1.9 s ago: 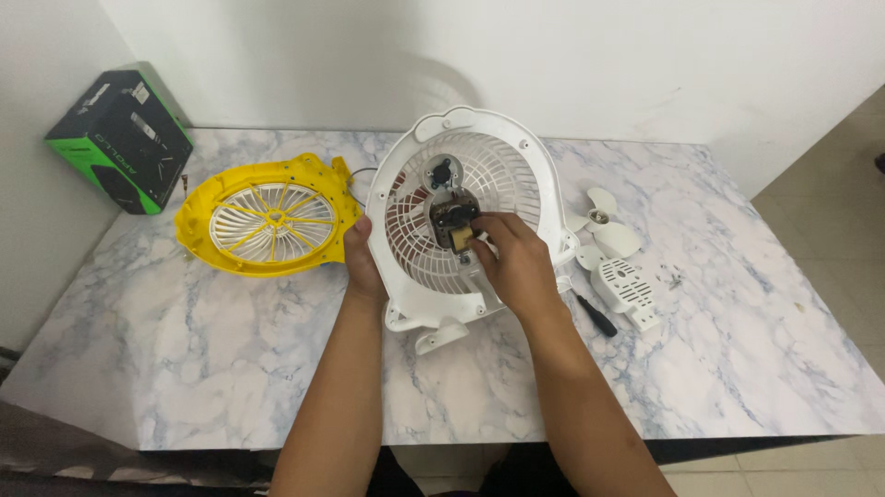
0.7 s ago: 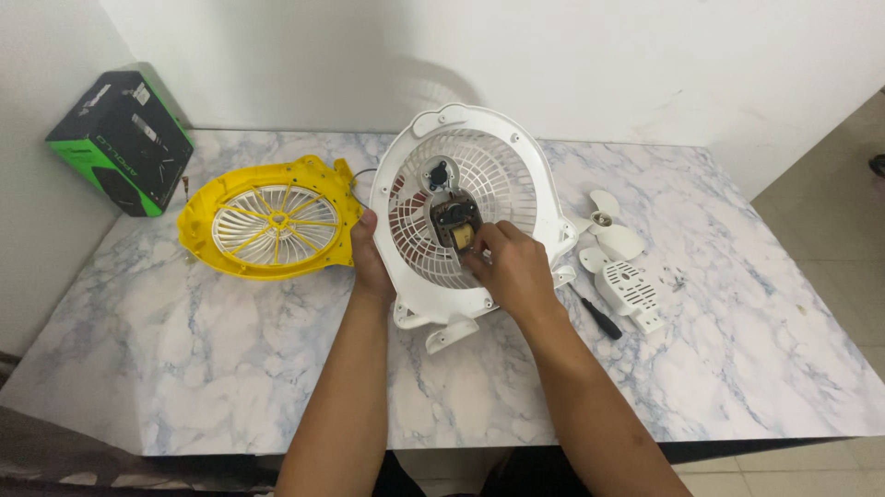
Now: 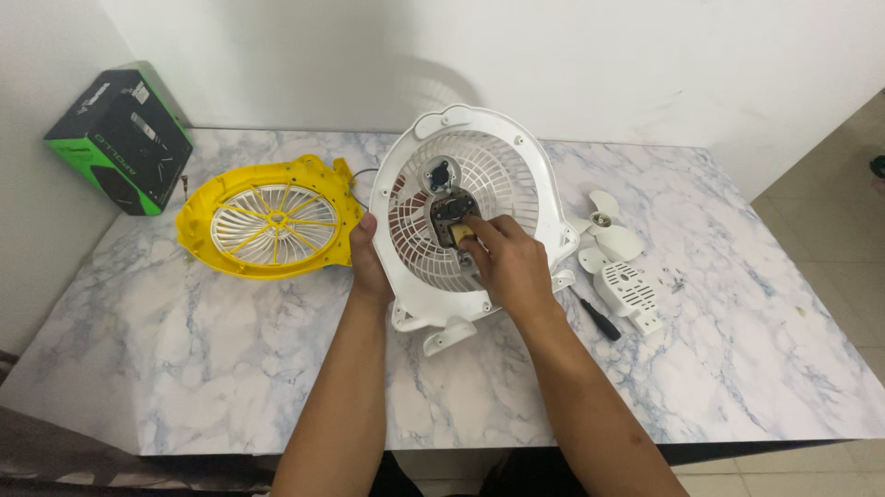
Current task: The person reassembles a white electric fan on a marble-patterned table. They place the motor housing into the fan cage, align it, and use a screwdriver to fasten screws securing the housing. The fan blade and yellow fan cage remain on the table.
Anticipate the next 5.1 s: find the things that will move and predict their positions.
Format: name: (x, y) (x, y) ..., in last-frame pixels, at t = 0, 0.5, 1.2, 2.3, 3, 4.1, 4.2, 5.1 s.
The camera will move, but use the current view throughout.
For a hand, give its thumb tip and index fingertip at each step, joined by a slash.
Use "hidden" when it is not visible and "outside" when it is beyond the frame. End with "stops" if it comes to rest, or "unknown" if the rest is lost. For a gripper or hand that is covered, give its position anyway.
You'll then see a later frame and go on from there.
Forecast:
dark metal fan motor with yellow coil: (455, 221) (452, 217) (457, 219) (470, 214) (470, 212) (464, 215) (464, 215) (472, 215)
left hand: (365, 216)/(412, 193) (366, 216)/(417, 194) (373, 216)/(403, 187) (389, 224)/(413, 177) (389, 226)/(414, 176) (384, 226)/(412, 177) (383, 225)/(410, 176) (393, 229)/(409, 174)
right hand: (464, 243)/(467, 220) (461, 242)/(464, 216) (454, 245)/(476, 209) (450, 230)/(486, 203) (447, 227)/(488, 202) (444, 228)/(466, 196) (446, 229)/(469, 195) (450, 223)/(475, 187)

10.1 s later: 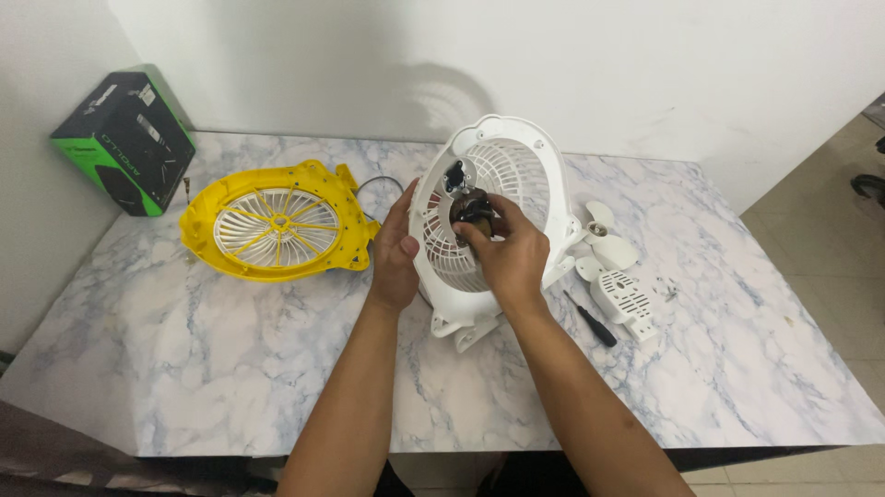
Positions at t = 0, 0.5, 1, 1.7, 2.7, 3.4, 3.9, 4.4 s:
white fan cage: (489, 228) (481, 222) (483, 224) (473, 228) (477, 232) (477, 236) (478, 240) (467, 260)
dark metal fan motor with yellow coil: (473, 214) (467, 216) (469, 216) (463, 225) (469, 236) (471, 238) (473, 242) (466, 265)
left hand: (408, 236)/(420, 181) (395, 233)/(416, 185) (396, 230)/(422, 182) (370, 221)/(420, 199) (377, 222)/(422, 199) (372, 231)/(416, 205) (376, 226)/(419, 202) (371, 226)/(420, 220)
right hand: (457, 228)/(491, 196) (474, 228)/(476, 191) (472, 238)/(488, 190) (467, 243)/(485, 209) (481, 264)/(476, 197) (481, 263)/(469, 209) (481, 268)/(485, 212) (476, 296)/(487, 249)

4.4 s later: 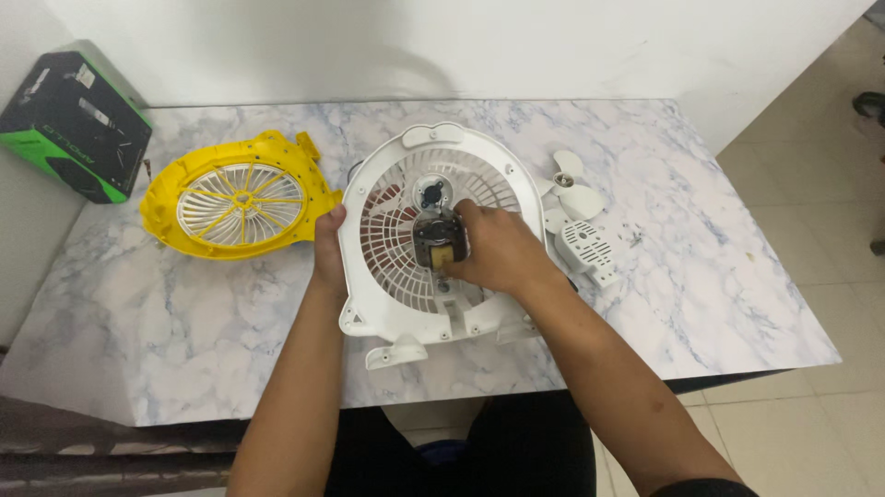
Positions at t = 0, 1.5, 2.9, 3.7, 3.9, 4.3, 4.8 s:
white fan cage: (442, 235) (462, 252) (435, 258) stops
dark metal fan motor with yellow coil: (440, 242) (457, 257) (437, 266) hidden hidden hidden hidden
white vented motor housing cover: (584, 246) (584, 246) (593, 218) (430, 231) (430, 239) (432, 248) (433, 251)
left hand: (336, 206)/(392, 193) (435, 268)/(438, 233) (419, 282)/(412, 260) (394, 212)/(398, 197) (404, 229)/(407, 212) (404, 235)/(408, 221) (413, 281)/(417, 233)
right hand: (450, 275)/(462, 224) (568, 193)/(566, 186) (579, 252)/(603, 201) (421, 269)/(433, 210) (421, 275)/(435, 219) (427, 284)/(440, 229) (457, 283)/(443, 225)

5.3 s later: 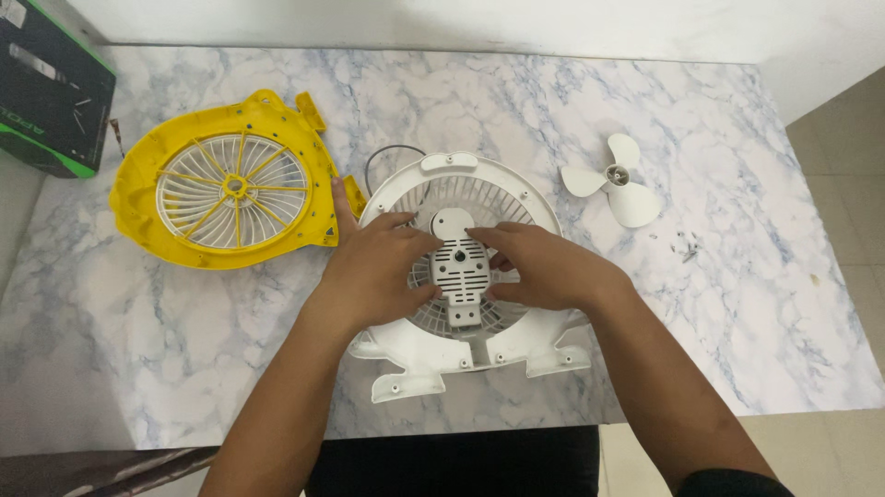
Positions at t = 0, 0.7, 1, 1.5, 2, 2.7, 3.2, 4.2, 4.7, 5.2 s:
white fan cage: (459, 266) (459, 266) (459, 266) (459, 266) (459, 266) (459, 266) (464, 255) (468, 181) stops
white vented motor housing cover: (459, 265) (459, 265) (460, 263) (462, 265) (462, 266) (460, 264) (464, 257) (469, 186) stops
left hand: (434, 297)/(438, 248) (434, 303)/(439, 242) (438, 301)/(440, 242) (437, 304)/(440, 244) (437, 306)/(442, 238) (423, 245)/(348, 169) (442, 268)/(364, 203) (439, 213)/(348, 141) stops
right hand: (493, 298)/(465, 229) (491, 298)/(471, 229) (492, 302)/(470, 229) (495, 304)/(471, 227) (494, 304)/(466, 229) (514, 238)/(566, 160) (488, 263)/(551, 174) (501, 203)/(600, 94) (519, 206)/(520, 173) (501, 208)/(501, 172)

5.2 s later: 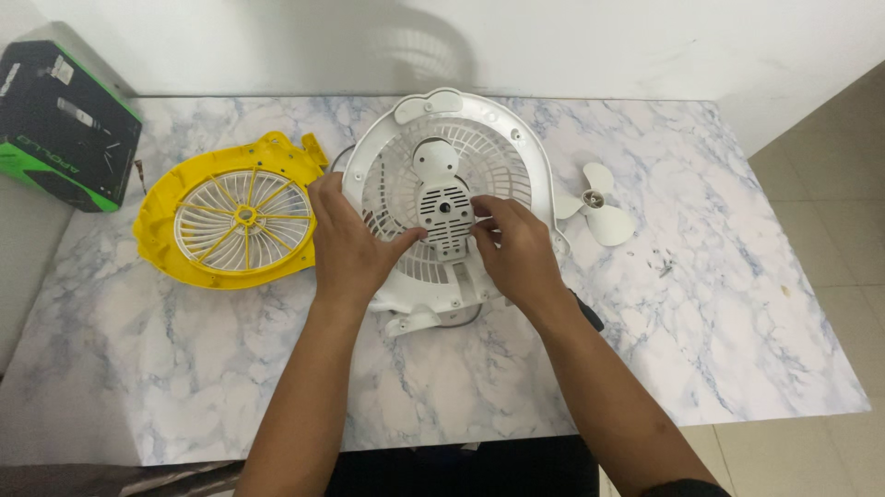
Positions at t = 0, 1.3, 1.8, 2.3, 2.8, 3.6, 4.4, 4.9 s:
white fan cage: (447, 204) (454, 217) stops
right hand: (476, 229)/(474, 199) (480, 242)/(482, 214) (477, 243)/(483, 215) (475, 244)/(481, 216) (476, 245)/(482, 216) (477, 244)/(483, 216) (457, 265)/(477, 192) (460, 267)/(469, 193)

